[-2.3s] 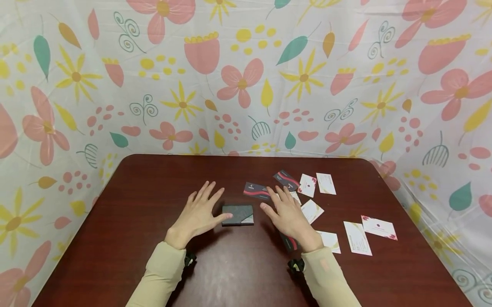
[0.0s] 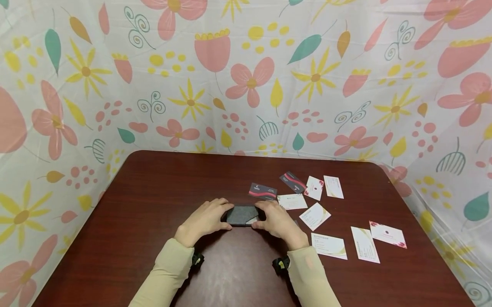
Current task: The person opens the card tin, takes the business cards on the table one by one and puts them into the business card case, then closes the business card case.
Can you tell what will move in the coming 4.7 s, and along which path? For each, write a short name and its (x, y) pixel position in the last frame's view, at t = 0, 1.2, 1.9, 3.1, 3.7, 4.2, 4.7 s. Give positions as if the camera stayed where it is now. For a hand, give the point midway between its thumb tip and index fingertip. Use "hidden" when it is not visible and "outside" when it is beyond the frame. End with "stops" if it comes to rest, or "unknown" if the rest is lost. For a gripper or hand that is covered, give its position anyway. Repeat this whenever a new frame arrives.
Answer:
left hand: (241, 217) (240, 218) (241, 209) (237, 197) (240, 202) (240, 209) (240, 210)

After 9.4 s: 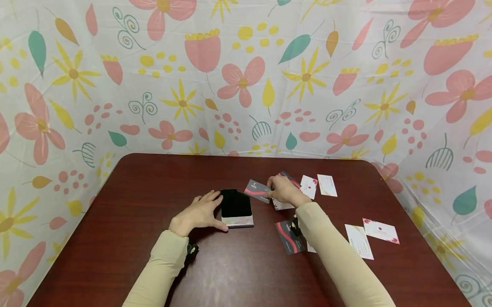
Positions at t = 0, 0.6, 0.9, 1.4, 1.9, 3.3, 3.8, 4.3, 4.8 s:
dark business card with red wave: (258, 191) (259, 190) (259, 189) (252, 190) (243, 194) (235, 205) (236, 210) (236, 213) (236, 215)
right hand: (274, 193) (276, 189) (276, 187) (270, 186) (261, 189) (250, 197) (251, 203) (250, 205) (250, 208)

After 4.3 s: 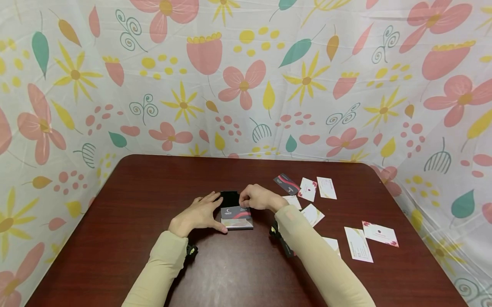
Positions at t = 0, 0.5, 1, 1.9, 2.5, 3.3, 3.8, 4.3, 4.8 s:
right hand: (250, 207) (250, 210) (251, 212) (250, 214) (256, 203) (282, 197) (294, 202) (297, 203) (298, 205)

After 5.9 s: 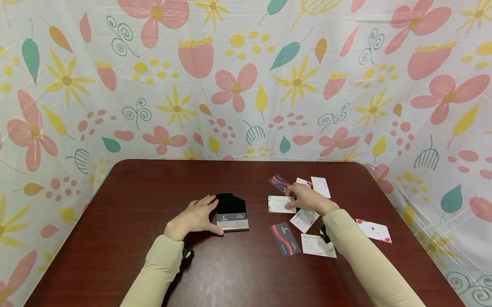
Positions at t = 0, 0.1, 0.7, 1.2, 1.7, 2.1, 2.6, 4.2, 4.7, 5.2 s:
white business card with green floral corners: (282, 204) (282, 204) (275, 203) (262, 200) (247, 202) (239, 205) (232, 206) (231, 213) stops
right hand: (294, 203) (294, 203) (289, 199) (276, 195) (261, 197) (253, 200) (246, 200) (243, 205) (243, 207) (243, 210)

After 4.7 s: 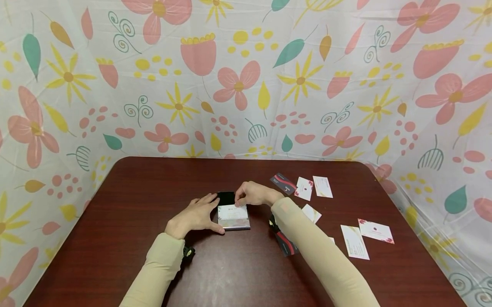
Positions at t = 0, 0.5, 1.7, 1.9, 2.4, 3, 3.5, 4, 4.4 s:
right hand: (244, 206) (245, 209) (244, 213) (244, 213) (244, 214) (252, 205) (265, 200) (275, 197) (286, 196)

